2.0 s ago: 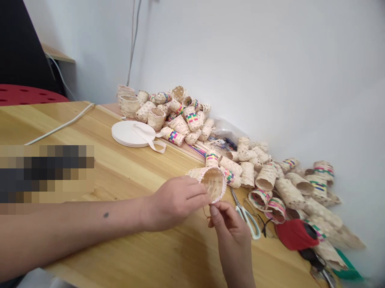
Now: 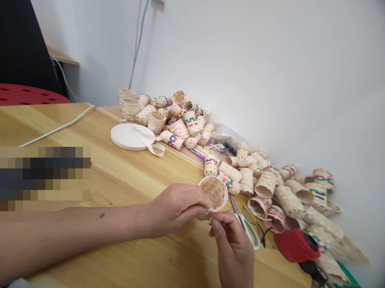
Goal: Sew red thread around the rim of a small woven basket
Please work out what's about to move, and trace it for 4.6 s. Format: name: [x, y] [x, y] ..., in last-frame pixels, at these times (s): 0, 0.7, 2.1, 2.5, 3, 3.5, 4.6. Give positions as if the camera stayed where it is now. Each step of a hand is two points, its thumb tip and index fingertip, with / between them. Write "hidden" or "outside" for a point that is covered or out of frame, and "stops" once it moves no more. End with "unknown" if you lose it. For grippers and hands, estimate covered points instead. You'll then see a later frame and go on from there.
small woven basket: [212, 195] [210, 191] [208, 195] [205, 191] [203, 192] [196, 198] [197, 198]
needle with red thread: [210, 219] [208, 218] [206, 220] [208, 213] [214, 215] [268, 244] [207, 209]
left hand: [207, 209]/[210, 213] [205, 215]/[208, 216] [205, 217]/[205, 218] [205, 217]/[205, 214] [199, 206]/[206, 208] [200, 197]/[210, 193] [202, 194]/[204, 200]
right hand: [215, 220]/[211, 222] [212, 220]/[209, 222] [213, 215]/[217, 214] [214, 210]/[211, 212] [238, 196]/[235, 202] [329, 253]/[334, 243] [212, 209]/[207, 207]

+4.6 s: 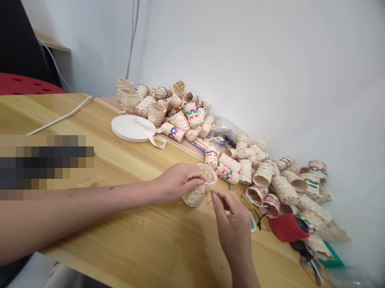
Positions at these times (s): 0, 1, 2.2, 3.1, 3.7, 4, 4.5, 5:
small woven basket: [200, 186] [201, 186] [202, 188] [208, 184] [212, 188] [208, 191] [204, 192] [203, 192]
needle with red thread: [209, 195] [208, 195] [212, 188] [251, 208] [258, 205] [220, 205] [215, 201] [213, 199]
left hand: [205, 182]/[206, 187] [206, 185]/[207, 188] [206, 185]/[211, 190] [207, 196]/[206, 200] [204, 203]/[211, 204] [207, 198]/[215, 201] [208, 191]/[208, 198] [207, 190]/[207, 196]
right hand: [214, 195]/[209, 194] [210, 194]/[206, 193] [214, 189]/[210, 188] [281, 207]/[281, 203] [291, 211]/[292, 208] [229, 216]/[224, 212] [219, 211]/[214, 207] [216, 208]/[212, 203]

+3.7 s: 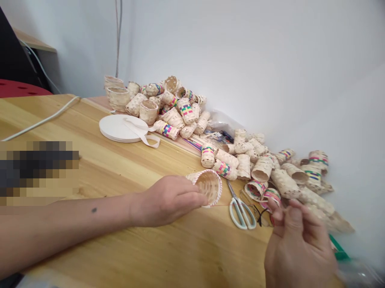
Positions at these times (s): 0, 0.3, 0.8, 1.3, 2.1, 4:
small woven basket: [205, 187] [201, 191] [197, 193] [197, 192] [205, 183] [201, 182]
needle with red thread: [256, 203] [215, 205] [209, 201] [208, 199] [203, 205] hidden
left hand: [197, 204]/[205, 205] [200, 199]/[209, 201] [201, 191]/[202, 198] [200, 190]/[200, 196] [201, 201]/[202, 206] [201, 197]/[202, 202]
right hand: [291, 208]/[292, 204] [225, 217]/[219, 213] [214, 212]/[208, 208] [211, 208]/[206, 204] [208, 205]/[205, 209] unknown

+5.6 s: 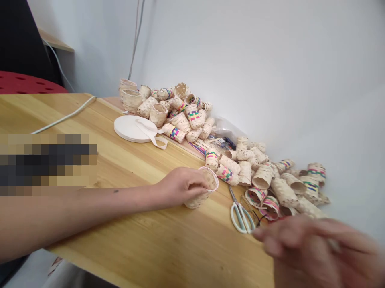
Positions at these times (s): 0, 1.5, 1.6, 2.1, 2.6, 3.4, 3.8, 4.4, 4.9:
small woven basket: [202, 187] [207, 188] [207, 186] [209, 180] [208, 184] [207, 183] [208, 184] [207, 184] [205, 187]
needle with red thread: [238, 222] [208, 203] [208, 205] [208, 202] [208, 201] [208, 200] [207, 206] [211, 200] [208, 206]
left hand: [208, 191]/[210, 194] [208, 193]/[207, 196] [209, 194]/[207, 197] [207, 195]/[206, 197] [208, 192]/[209, 195] [208, 193]/[208, 195] [207, 201]/[204, 202] [206, 204]/[204, 205] [207, 206]/[208, 206]
right hand: [273, 224]/[274, 220] [212, 203]/[208, 202] [212, 203]/[207, 202] [211, 206]/[208, 198] [212, 206]/[208, 197] [211, 204]/[208, 197] [210, 205]/[208, 206] [218, 201]/[215, 196] [226, 192]/[220, 196]

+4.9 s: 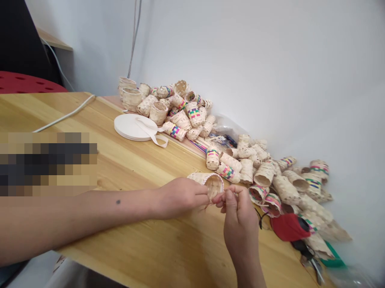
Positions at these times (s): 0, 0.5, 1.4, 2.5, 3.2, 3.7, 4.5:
small woven basket: [207, 186] [208, 181] [205, 182] [216, 182] [207, 184] stops
needle with red thread: [209, 204] [209, 203] [208, 202] [206, 205] [221, 200] [243, 211] [213, 192]
left hand: [208, 205]/[210, 204] [208, 192]/[208, 197] [207, 188]/[209, 189] [210, 202]/[207, 202] [209, 199]/[205, 200] [209, 188]/[210, 189] [207, 186]/[209, 187]

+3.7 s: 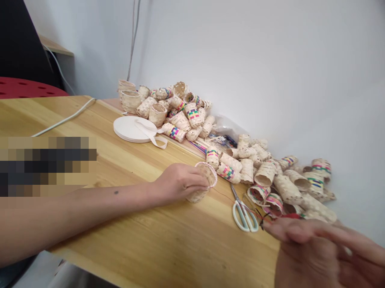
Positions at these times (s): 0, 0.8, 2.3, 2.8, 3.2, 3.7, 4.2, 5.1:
small woven basket: [202, 182] [204, 182] [207, 180] [203, 182] [200, 175] [202, 188] [221, 202] [212, 196]
needle with red thread: [241, 210] [212, 193] [211, 198] [221, 199] [220, 205] [216, 213] [192, 232] [178, 222]
left hand: [207, 188]/[209, 189] [205, 186]/[207, 187] [208, 198]/[205, 197] [207, 200]/[200, 200] [199, 190]/[196, 191] [219, 216]/[207, 238] [205, 197]/[211, 207] [199, 200]/[195, 196]
right hand: [306, 225]/[304, 229] [215, 197]/[210, 196] [219, 194]/[218, 187] [245, 186]/[242, 190] [248, 201]/[247, 203] [231, 210]/[232, 209] [183, 269]/[167, 265] [238, 212]/[240, 204]

